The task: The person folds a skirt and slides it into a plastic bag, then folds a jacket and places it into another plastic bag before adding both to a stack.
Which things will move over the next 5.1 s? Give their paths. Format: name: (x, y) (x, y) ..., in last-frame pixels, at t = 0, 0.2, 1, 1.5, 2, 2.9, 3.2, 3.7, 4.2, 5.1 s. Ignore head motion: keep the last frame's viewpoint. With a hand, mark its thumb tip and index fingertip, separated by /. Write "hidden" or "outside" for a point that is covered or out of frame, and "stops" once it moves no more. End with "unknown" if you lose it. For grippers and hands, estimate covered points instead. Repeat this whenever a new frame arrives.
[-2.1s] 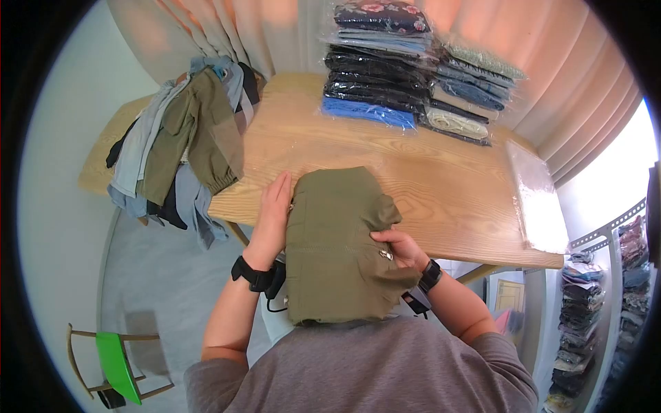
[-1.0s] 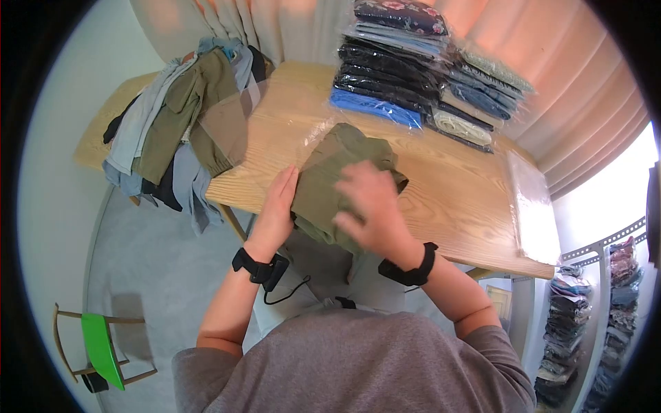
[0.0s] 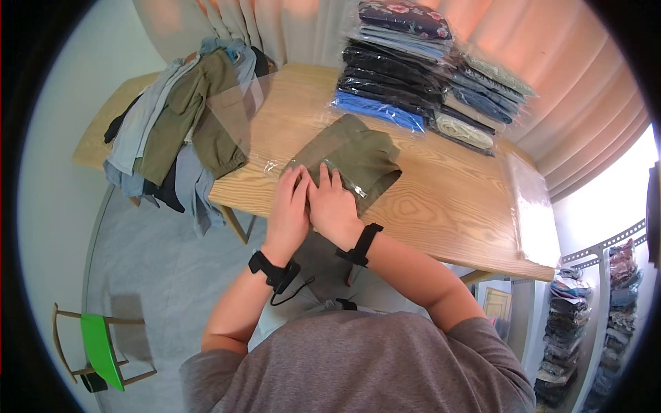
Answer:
folded olive green skirt with zipper: (346, 161) (343, 163) (329, 155) (326, 164) (323, 167) (302, 165) (297, 162) (333, 205) (321, 192) (310, 193)
clear plastic bag: (277, 129) (275, 132) (274, 126) (283, 127) (280, 130) (273, 130) (269, 127) (298, 157) stops
left hand: (306, 204)/(308, 177) (304, 228)/(304, 211) (311, 230)/(304, 212) (304, 228)/(300, 209) (301, 231)/(296, 212) (336, 217)/(317, 198) (335, 214)/(316, 190) (342, 257)/(339, 235) (336, 255)/(332, 235) (326, 254)/(322, 230)
right hand: (314, 201)/(308, 169) (311, 203)/(305, 165) (293, 191)/(288, 156) (341, 187)/(348, 156) (347, 158)/(337, 157) (316, 167)/(306, 162) (313, 165)/(305, 161) (351, 219)/(342, 206) (332, 201)/(323, 192) (355, 220)/(348, 193)

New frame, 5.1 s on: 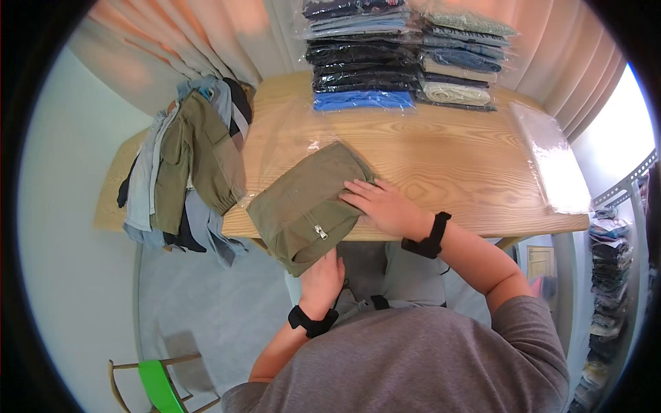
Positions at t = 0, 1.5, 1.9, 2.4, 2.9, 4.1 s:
folded olive green skirt with zipper: (309, 205) (307, 200) (302, 196) (308, 183) (316, 198) (336, 159)
clear plastic bag: (289, 170) (280, 176) (276, 172) (293, 174) (310, 200) (335, 203)
left hand: (341, 260)/(331, 238) (347, 260)/(331, 230) (343, 258)/(330, 229) (342, 267)/(336, 240) (336, 266)/(338, 248) (339, 288)/(346, 273)
right hand: (361, 220)/(346, 195) (352, 222)/(355, 210) (319, 197)/(315, 198) (323, 187)/(326, 190) (337, 207)/(337, 209) (347, 176)/(350, 174)

